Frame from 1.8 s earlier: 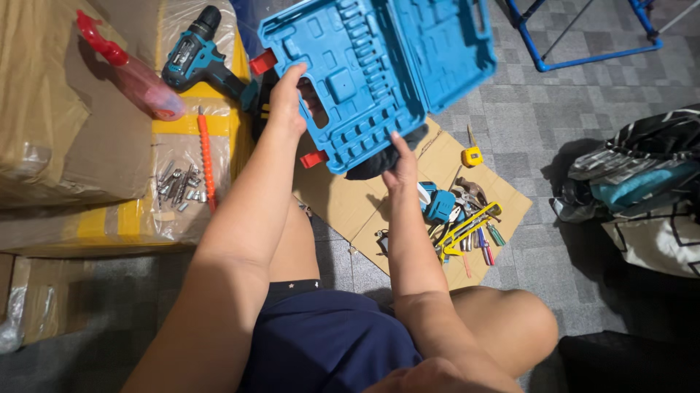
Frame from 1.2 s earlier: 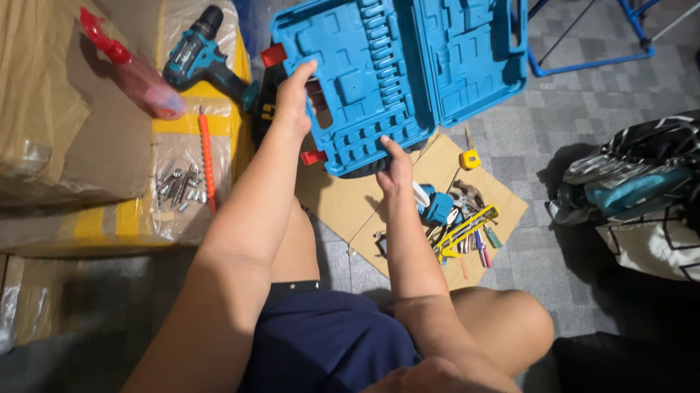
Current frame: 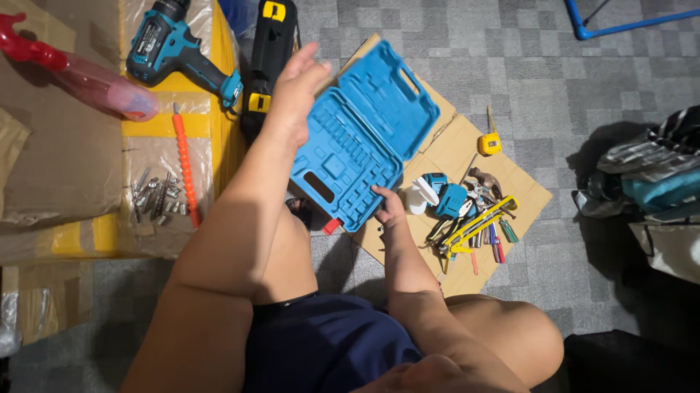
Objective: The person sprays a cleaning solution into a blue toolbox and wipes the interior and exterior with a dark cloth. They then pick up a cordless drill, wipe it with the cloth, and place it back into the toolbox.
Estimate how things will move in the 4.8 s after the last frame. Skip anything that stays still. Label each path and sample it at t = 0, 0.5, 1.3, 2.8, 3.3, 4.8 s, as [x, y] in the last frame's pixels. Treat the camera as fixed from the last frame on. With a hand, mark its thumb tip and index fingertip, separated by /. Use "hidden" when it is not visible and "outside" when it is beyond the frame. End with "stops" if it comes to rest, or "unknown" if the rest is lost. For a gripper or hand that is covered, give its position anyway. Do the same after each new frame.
blue plastic tool case: [366, 133] [422, 83] [392, 72] [458, 151] [467, 121] [419, 65]
dark gray cloth: [381, 212] [468, 157] [489, 144] outside [601, 55] [501, 138]
left hand: [325, 67]/[312, 44] [412, 98]/[376, 42] [364, 103]/[371, 69] [407, 190]/[431, 142] [406, 177]/[426, 143] [337, 89]/[359, 55]
right hand: [373, 187]/[369, 178] [429, 159]/[443, 143] [465, 144]/[479, 121] outside [602, 46]/[626, 4] [549, 112]/[527, 97]

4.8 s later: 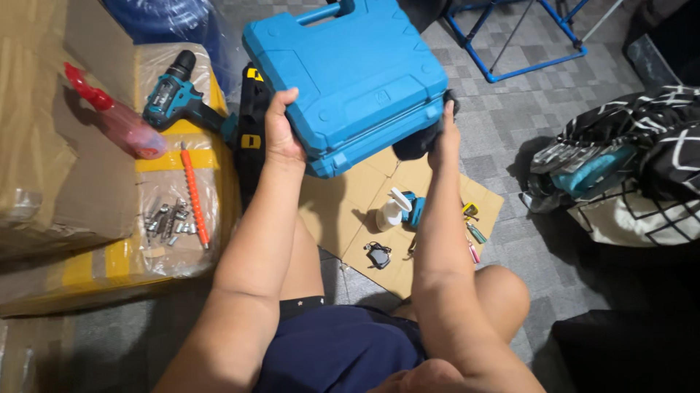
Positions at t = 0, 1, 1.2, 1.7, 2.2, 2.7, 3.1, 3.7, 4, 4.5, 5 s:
blue plastic tool case: [348, 82] [360, 115] [343, 107] [352, 107] [368, 86] [367, 93] [391, 92] [392, 74] [388, 75] [346, 111] [339, 141]
dark gray cloth: [424, 133] [445, 95] [390, 110] [403, 120] [395, 127] [425, 134] [441, 178] [432, 109] [416, 98] [435, 75] [397, 77]
left hand: [291, 92]/[304, 75] [367, 143]/[374, 128] [359, 133]/[369, 124] [358, 128]/[368, 115] [334, 107]/[349, 90] [313, 102]/[329, 79] [303, 88]/[329, 75] [328, 104]/[339, 106] [360, 121]/[340, 74] [316, 96]/[315, 75] [320, 105]/[308, 84]
right hand: [448, 105]/[434, 102] [430, 94]/[435, 88] [367, 128]/[376, 109] [363, 130]/[382, 106] [367, 133]/[395, 114] [453, 91]/[436, 91] [450, 121]/[437, 115] [478, 61]/[449, 65] [467, 41]/[434, 49] [454, 45]/[432, 49] [405, 51]/[407, 48]

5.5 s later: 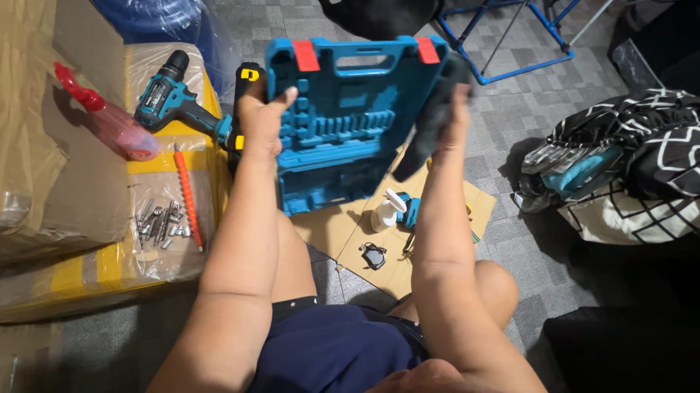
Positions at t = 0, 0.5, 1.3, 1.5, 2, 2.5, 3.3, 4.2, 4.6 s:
blue plastic tool case: [345, 126] [338, 129] [318, 129] [315, 128] [327, 97] [337, 89] [344, 115] [343, 125] [343, 134]
dark gray cloth: [435, 109] [419, 98] [375, 166] [384, 154] [414, 107] [329, 124] [387, 81] [424, 138] [407, 80]
left hand: [296, 92]/[288, 75] [285, 82]/[284, 78] [240, 68]/[237, 60] [251, 78]/[244, 64] [277, 81]/[278, 73] [282, 78]/[283, 73] [310, 90]/[312, 91] [293, 86]/[296, 90] [321, 105]/[321, 107]
right hand: [461, 91]/[443, 78] [418, 66]/[422, 61] [374, 131]/[373, 124] [385, 115]/[382, 113] [448, 82]/[431, 80] [309, 143]/[309, 115] [385, 77]/[403, 68] [447, 112]/[444, 107] [404, 81]/[421, 64]

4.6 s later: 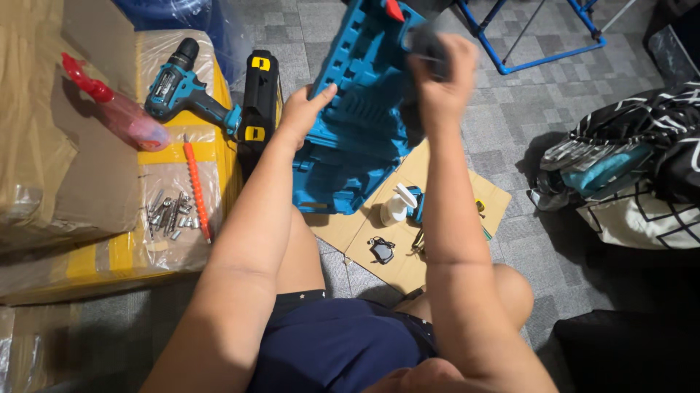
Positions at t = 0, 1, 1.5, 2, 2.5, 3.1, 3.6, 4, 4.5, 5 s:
blue plastic tool case: [355, 120] [350, 130] [338, 124] [324, 125] [334, 127] [342, 133] [343, 147] [336, 148] stops
dark gray cloth: [424, 63] [442, 100] [449, 120] [359, 228] [355, 230] [351, 227] [348, 231] [345, 228] [330, 130] [277, 96]
left hand: [333, 89]/[333, 91] [310, 88]/[316, 95] [296, 81]/[291, 91] [272, 71]/[270, 80] [296, 82]/[273, 79] [282, 63]/[265, 55] [284, 61]/[262, 51] [292, 64]/[270, 54] [350, 116]/[332, 84] [272, 65]/[271, 71]
right hand: [422, 64]/[440, 46] [441, 76]/[463, 63] [486, 100]/[484, 101] [350, 219]/[351, 209] [352, 215]/[351, 208] [351, 211]/[350, 203] [345, 211]/[345, 209] [335, 211]/[342, 212] [349, 104]/[333, 106] [342, 97]/[325, 101]

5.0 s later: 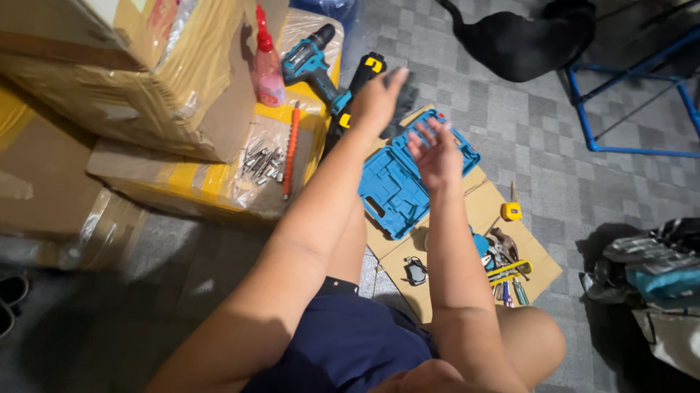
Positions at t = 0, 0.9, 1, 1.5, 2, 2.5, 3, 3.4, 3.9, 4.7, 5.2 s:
dark gray cloth: [392, 100] [300, 23] [298, 24] [338, 36] [440, 218] [419, 174] [400, 164] [393, 118] [386, 88] [391, 81] [402, 83]
teal cordless drill: [312, 66] [328, 38] [325, 39] [469, 46] [650, 126] [545, 138] [454, 119] [442, 136] [403, 187] [398, 180] [402, 179]
left hand: [403, 72]/[394, 77] [282, 24]/[269, 16] [283, 24]/[272, 13] [324, 27]/[333, 23] [483, 219]/[509, 182] [445, 156]/[445, 152] [422, 141]/[416, 134] [402, 83]/[395, 88] [369, 49]/[378, 52] [374, 41]/[383, 49] [387, 47]/[392, 53]
right hand: [449, 122]/[430, 119] [317, 90]/[332, 60] [316, 92]/[331, 60] [439, 73]/[443, 71] [595, 141]/[581, 140] [508, 145]/[509, 140] [433, 143]/[430, 135] [422, 151]/[425, 151] [386, 197]/[388, 199] [383, 204]/[392, 204] [389, 211]/[393, 198]

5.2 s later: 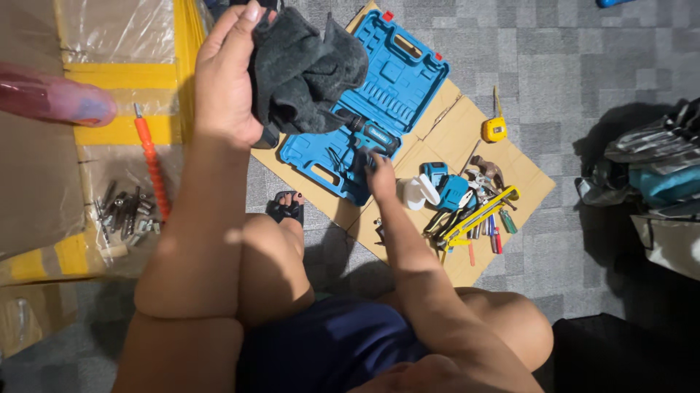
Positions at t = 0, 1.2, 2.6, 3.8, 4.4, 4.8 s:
blue plastic tool case: [370, 109] [369, 84] [388, 70] [394, 106] [406, 124] [406, 124]
dark gray cloth: [304, 71] [290, 75] [293, 62] [343, 82] [411, 114] [407, 113]
teal cordless drill: [370, 142] [420, 106] stops
teal drill battery pack: [454, 192] [454, 192] [454, 192] [454, 192] [461, 182] [518, 160]
left hand: [249, 10]/[266, 15] [226, 12]/[245, 18] [230, 1]/[247, 7] [298, 16]/[311, 29] [401, 61]/[396, 78] [409, 56]/[427, 75]
right hand: [366, 169]/[368, 152] [395, 161]/[390, 160] [365, 140]/[374, 125] [380, 167]/[372, 158] [449, 181]/[471, 166] [505, 155]/[541, 140]

